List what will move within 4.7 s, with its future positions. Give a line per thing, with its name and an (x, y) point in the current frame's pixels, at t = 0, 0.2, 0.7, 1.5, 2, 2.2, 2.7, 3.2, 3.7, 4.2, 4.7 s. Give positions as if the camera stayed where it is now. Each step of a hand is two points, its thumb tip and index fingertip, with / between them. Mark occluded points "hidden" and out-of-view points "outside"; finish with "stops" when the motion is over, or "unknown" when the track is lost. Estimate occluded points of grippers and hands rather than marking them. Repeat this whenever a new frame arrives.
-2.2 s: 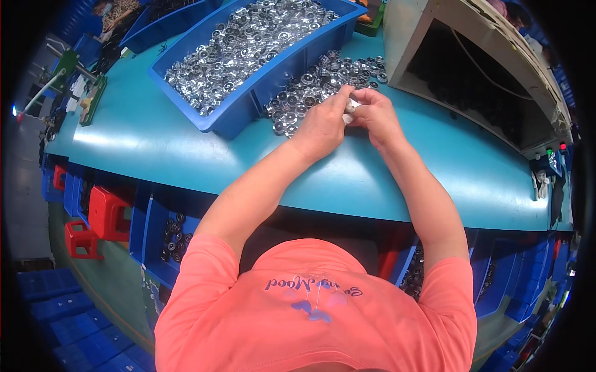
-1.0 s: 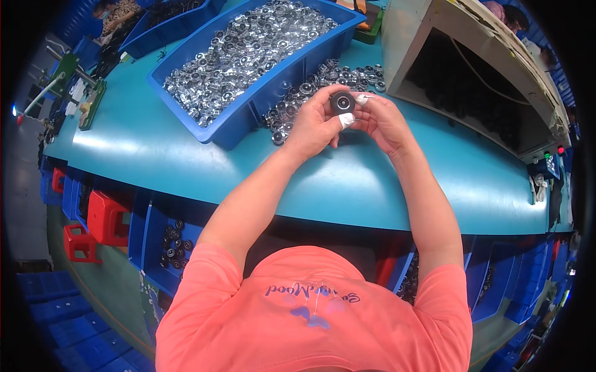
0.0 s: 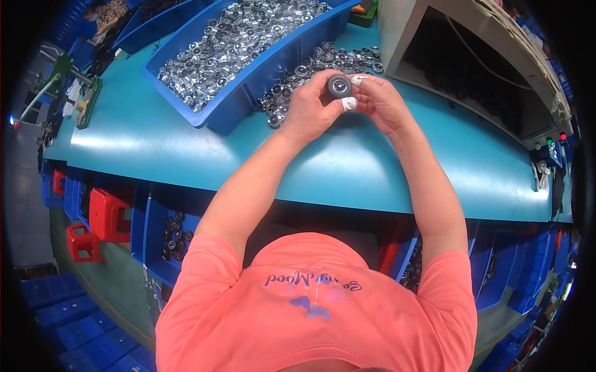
left hand: (352, 103)/(343, 77) (351, 104)/(341, 78) (352, 105)/(344, 77) (351, 97)/(342, 68) (351, 94)/(344, 72) (345, 89)/(346, 78) (325, 75)/(342, 72) (345, 101)/(343, 69) stops
right hand: (355, 79)/(345, 81) (352, 80)/(343, 81) (351, 86)/(343, 81) (357, 90)/(342, 78) (358, 91)/(344, 72) (355, 90)/(344, 75) (352, 86)/(342, 80) (353, 83)/(343, 76) (354, 83)/(344, 75) (355, 87)/(344, 76) (355, 91)/(344, 75)

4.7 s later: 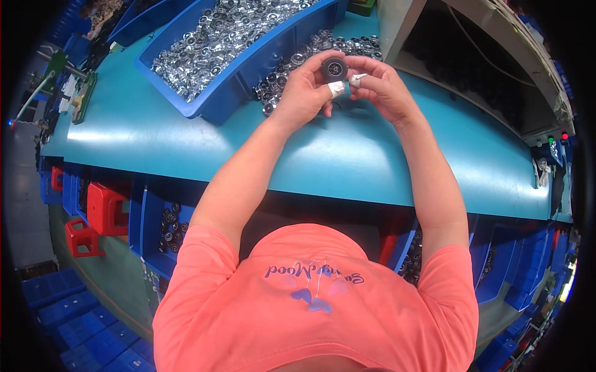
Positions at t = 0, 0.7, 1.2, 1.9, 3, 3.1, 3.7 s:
black toy wheel with chrome hub: (333, 69) (256, 92) hidden hidden hidden hidden hidden
black rubber toy tire: hidden hidden hidden hidden (400, 78) (401, 76) (333, 80)
left hand: (344, 88)/(343, 59) (277, 108)/(261, 72) (173, 218)/(164, 199) (344, 136)/(356, 129) (351, 120)/(359, 110) (351, 118)/(359, 105) (342, 100)/(338, 70)
right hand: (354, 80)/(342, 63) (423, 66)/(418, 62) (417, 4)/(422, 4) (422, 3)/(429, 2) (405, 82)/(406, 67) (406, 79)/(407, 64) (361, 77)/(357, 63)

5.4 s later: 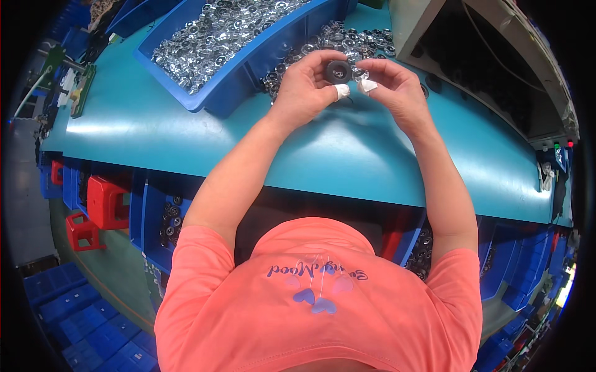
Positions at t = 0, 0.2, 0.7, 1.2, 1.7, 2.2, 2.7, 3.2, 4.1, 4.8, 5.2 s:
black rubber toy tire: (338, 72) (338, 71) (343, 76) (342, 77) (342, 76) (343, 75) (338, 72) (341, 75) (348, 79) stops
chrome wheel hub: (360, 74) (361, 73) (353, 76) (345, 78) (342, 79) (340, 77) hidden hidden hidden (351, 76) (353, 79)
left hand: (348, 91)/(344, 59) (348, 92)/(345, 57) (354, 96)/(352, 63) (351, 87)/(356, 67) (348, 82)/(350, 62) (351, 80)/(354, 63) (346, 73)/(346, 62) (338, 68)/(345, 63) (349, 93)/(351, 65) (354, 92)/(353, 61) (356, 94)/(355, 63)
right hand: (365, 89)/(358, 67) (365, 88)/(359, 65) (356, 90)/(358, 71) (353, 95)/(350, 73) (356, 89)/(349, 70) (356, 85)/(351, 69) (350, 89)/(346, 70) (348, 92)/(344, 72) (354, 81)/(348, 68) (358, 79)/(349, 70) (360, 80)/(349, 68)

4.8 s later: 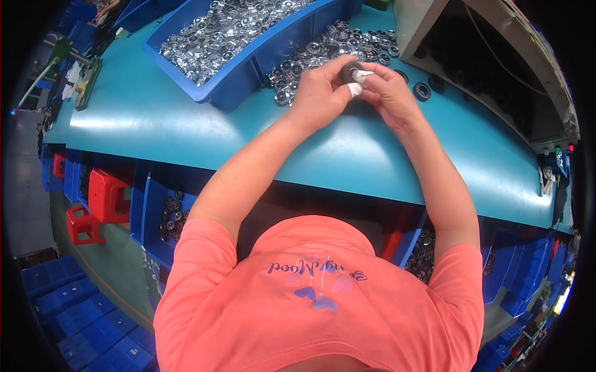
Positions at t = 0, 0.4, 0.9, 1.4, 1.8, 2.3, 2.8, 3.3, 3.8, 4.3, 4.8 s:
black rubber toy tire: (352, 73) (353, 76) (352, 67) (352, 64) (352, 68) (353, 70) (349, 64) (304, 64) hidden hidden hidden
chrome wheel hub: (355, 74) (357, 77) (352, 67) (352, 62) (353, 69) (354, 70) (350, 64) (304, 63) hidden hidden hidden
black rubber toy tire: (436, 84) (436, 84) (436, 84) (436, 84) (436, 84) (436, 84) (436, 84) (438, 80) (441, 77) (351, 76) (340, 71)
left hand: (357, 89)/(357, 59) (359, 91)/(359, 62) (360, 82)/(357, 57) (355, 82)/(353, 53) (354, 82)/(353, 54) (356, 84)/(355, 62) (354, 78)/(351, 55) (304, 83)/(297, 56) (184, 204)/(178, 183) (334, 58)/(360, 61) (324, 56)/(353, 55)
right hand: (362, 77)/(353, 68) (363, 79)/(353, 66) (361, 84)/(355, 54) (360, 83)/(356, 61) (363, 69)/(355, 78) (362, 77)/(355, 73) (377, 72)/(374, 66) (427, 83)/(425, 69) (436, 84)/(438, 67) (368, 83)/(367, 56) (360, 86)/(355, 68)

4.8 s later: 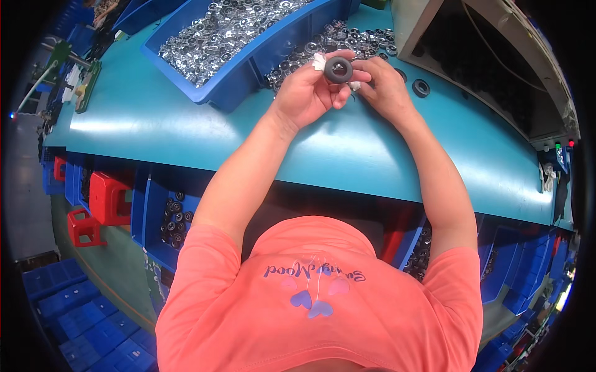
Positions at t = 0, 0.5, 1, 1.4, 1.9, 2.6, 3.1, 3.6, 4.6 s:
chrome wheel hub: hidden (375, 61) (374, 62) (368, 64) (361, 69) (349, 75) (341, 72) stops
left hand: (322, 55)/(352, 54) (322, 58)/(345, 52) (315, 58)/(339, 59) (318, 63)/(339, 60) (316, 57)/(339, 55) (327, 61)/(353, 65) (342, 69)/(351, 63) (350, 74)/(354, 63) (347, 72)/(351, 63)
right hand: (359, 85)/(353, 67) (371, 70)/(372, 54) (369, 72)/(370, 55) (366, 76)/(367, 53) (359, 84)/(363, 63) (355, 88)/(358, 72) (360, 81)/(355, 62) (355, 84)/(351, 67) (356, 83)/(350, 67)

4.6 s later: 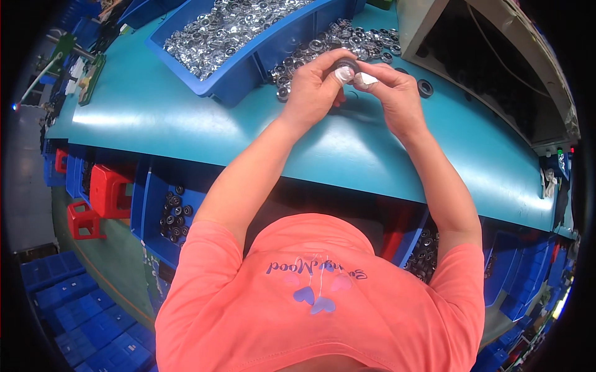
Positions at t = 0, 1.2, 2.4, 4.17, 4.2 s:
chrome wheel hub: (345, 72) (352, 76) (350, 71) (386, 62) (388, 63)
left hand: (351, 70)/(355, 61) (357, 92)/(358, 60) (363, 89)/(361, 61) (332, 56)/(357, 56) (330, 55)/(356, 54)
right hand: (359, 81)/(353, 65) (362, 80)/(355, 68) (367, 73)/(353, 62) (377, 73)/(372, 49) (379, 71)/(374, 50)

